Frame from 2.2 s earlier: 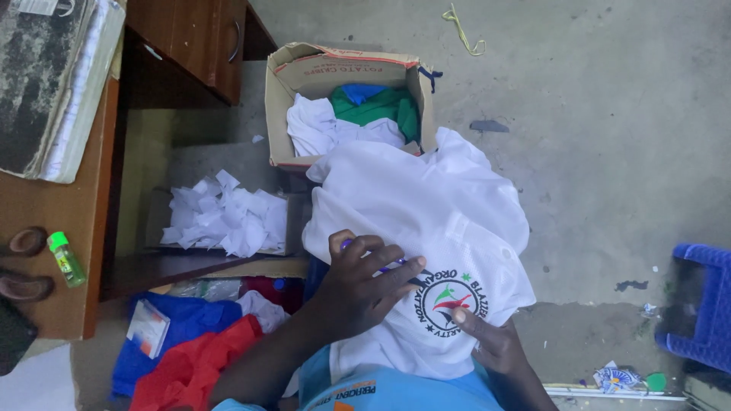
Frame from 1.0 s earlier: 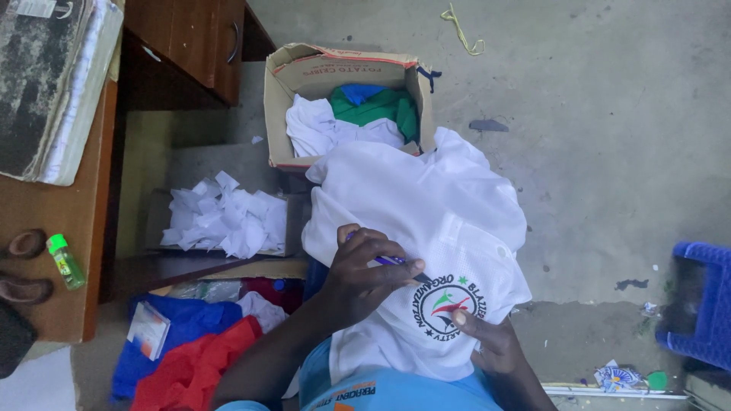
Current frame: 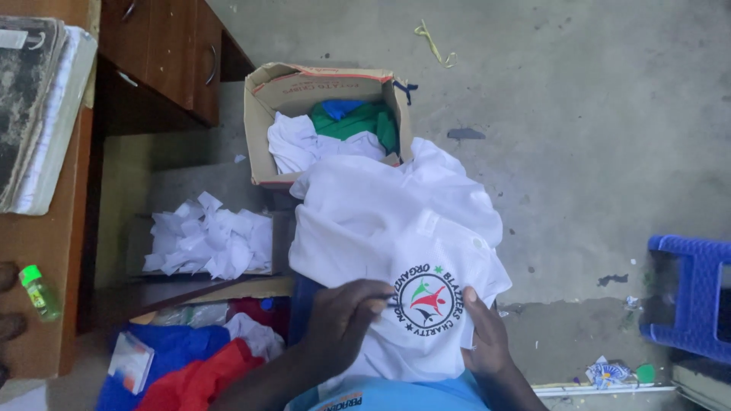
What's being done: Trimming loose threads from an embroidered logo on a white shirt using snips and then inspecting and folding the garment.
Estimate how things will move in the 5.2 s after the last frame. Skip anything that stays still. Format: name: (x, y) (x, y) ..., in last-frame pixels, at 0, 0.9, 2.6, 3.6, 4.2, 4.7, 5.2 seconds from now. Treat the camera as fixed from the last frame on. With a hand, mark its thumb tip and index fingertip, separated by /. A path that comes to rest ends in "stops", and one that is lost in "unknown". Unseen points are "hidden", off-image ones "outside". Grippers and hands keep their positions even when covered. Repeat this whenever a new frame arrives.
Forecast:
purple thread snips: hidden hidden (263, 216) (294, 240) (315, 256) (364, 294) (359, 289)
white shirt with embroidered logo: (400, 257) (398, 260) (416, 283) hidden hidden hidden hidden
white shirt with embroidered logo: (311, 145) (311, 145) (312, 196) (380, 250) (367, 246) (382, 256) (393, 272)
left hand: (377, 304)/(388, 293) (390, 281)/(409, 254) (285, 227)/(285, 208) (374, 339)/(396, 333) (337, 253)/(341, 226) (384, 284)/(395, 262) (379, 298)/(367, 246)
right hand: (472, 299)/(445, 287) (465, 287)/(443, 267) (457, 286)/(433, 286) (464, 327)/(451, 319) (450, 235)/(446, 212) (406, 321)/(421, 277) (464, 301)/(435, 287)

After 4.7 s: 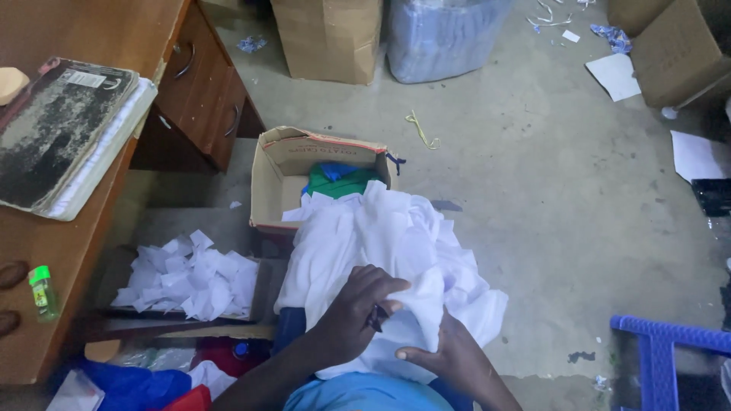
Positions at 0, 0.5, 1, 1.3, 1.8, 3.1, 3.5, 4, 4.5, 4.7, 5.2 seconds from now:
purple thread snips: (377, 316) (369, 315) (391, 341) (392, 342) (389, 338) (414, 360) (412, 360) (400, 350) (399, 348) (398, 348) (397, 342)
white shirt with embroidered logo: (397, 280) (403, 298) (404, 299) (402, 301) (404, 302) (417, 298) (415, 299) (414, 298) (415, 298) (415, 298) (405, 297)
left hand: (394, 308)/(406, 289) (386, 324)/(379, 276) (392, 355)/(399, 320) (390, 356)/(400, 327) (388, 351)/(395, 321) (416, 374)/(423, 344) (412, 376)/(421, 347) (412, 371)/(423, 346) (409, 366)/(420, 341) (411, 364)/(421, 345) (414, 371)/(408, 311)
right hand: (404, 356)/(419, 316) (457, 342)/(430, 328) (458, 344)/(431, 340) (458, 353)/(448, 339) (456, 352)/(437, 329) (448, 336)/(436, 324) (444, 337)/(433, 326) (441, 338)/(429, 327) (440, 340)/(429, 326) (441, 338)/(430, 332) (442, 346)/(433, 314)

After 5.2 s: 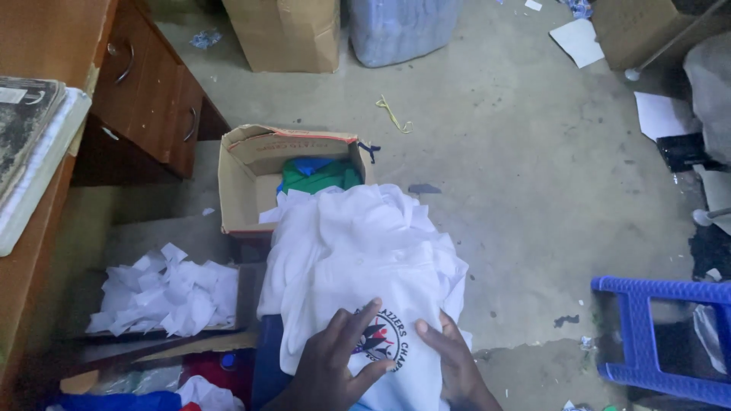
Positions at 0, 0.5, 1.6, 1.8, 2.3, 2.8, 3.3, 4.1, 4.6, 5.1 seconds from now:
left hand: (390, 365)/(379, 305) (380, 381)/(387, 377) (379, 361)/(370, 326) (380, 361)/(373, 327) (382, 362)/(375, 326) (383, 360)/(375, 326) (378, 357)/(369, 323) (377, 355)/(366, 322) (376, 356)/(369, 323) (380, 359)/(373, 326)
right hand: (419, 335)/(411, 302) (431, 329)/(410, 307) (442, 324)/(430, 303) (443, 324)/(433, 300) (435, 321)/(424, 294) stops

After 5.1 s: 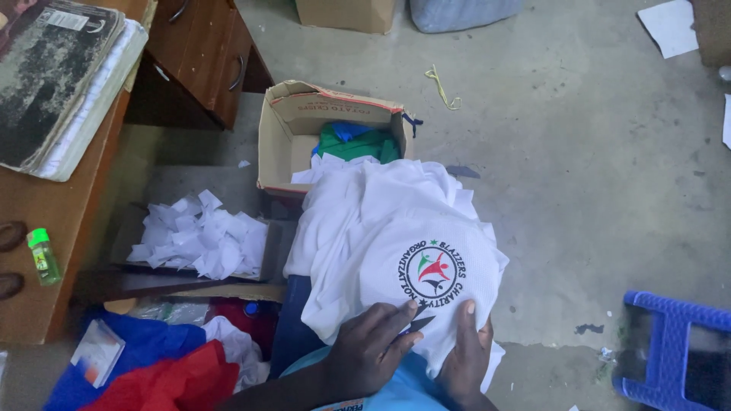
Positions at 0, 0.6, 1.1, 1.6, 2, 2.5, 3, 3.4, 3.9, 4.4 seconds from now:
purple thread snips: (410, 324) (402, 312) (400, 314) (402, 319) (400, 315) (400, 314) (399, 307) (385, 308) (389, 303) (395, 304)
left hand: (415, 339)/(415, 305) (403, 326)/(401, 298) (404, 325)/(404, 300) (408, 330)/(402, 299) (408, 327)/(402, 296) (403, 323)/(401, 298) (403, 319)/(401, 294) (396, 320)/(389, 292) (392, 318)/(389, 291) (399, 319)/(394, 290)
right hand: (473, 308)/(458, 284) (476, 312)/(462, 287) (475, 313)/(457, 281) (480, 314)/(462, 285) (480, 317)/(465, 291) (479, 316)/(460, 286) (450, 337)/(441, 313) (460, 339)/(440, 290) (456, 349)/(445, 295) (443, 358)/(449, 347)

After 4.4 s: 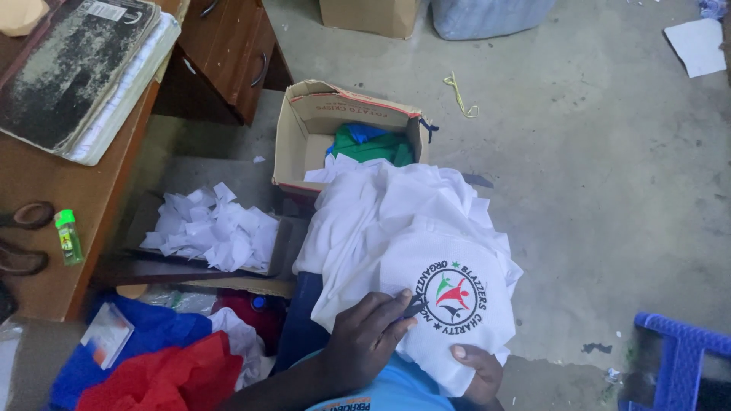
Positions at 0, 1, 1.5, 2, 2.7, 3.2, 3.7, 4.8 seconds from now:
purple thread snips: (408, 309) (419, 329) (414, 316) (411, 318) (410, 315) (420, 333) (423, 398) hidden
left hand: (411, 325)/(408, 296) (421, 342)/(426, 313) (416, 336)/(435, 315) (408, 331)/(431, 319) (408, 329)/(424, 317) (417, 344)/(432, 330) outside/(431, 407) (434, 363)/(456, 364)
right hand: (449, 367)/(456, 356) (444, 353)/(454, 324) (454, 350)/(453, 325) (456, 342)/(450, 298) (456, 342)/(450, 304) (465, 309)/(450, 295) (476, 302)/(444, 296) (473, 319)/(455, 303)

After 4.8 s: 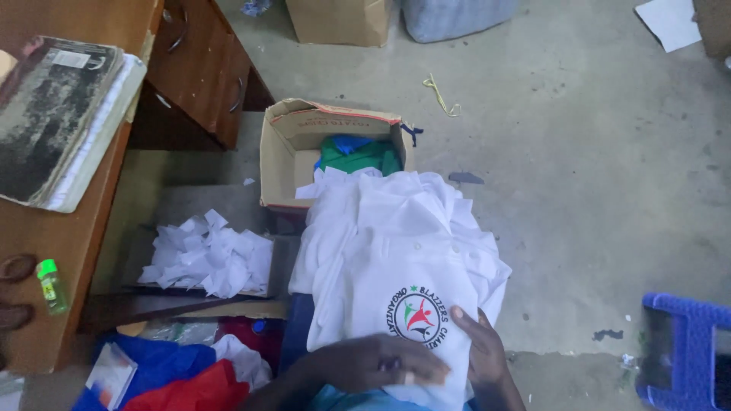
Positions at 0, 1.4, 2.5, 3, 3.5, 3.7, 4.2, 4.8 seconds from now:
left hand: (411, 368)/(435, 366) (408, 349)/(408, 310) (406, 350)/(411, 312) (409, 349)/(412, 311) stops
right hand: (459, 315)/(441, 299) (456, 349)/(451, 318) (459, 349)/(451, 315) (453, 354)/(455, 337) (450, 357)/(447, 339) (445, 358)/(448, 338) (455, 352)/(455, 326) (448, 358)/(447, 340)

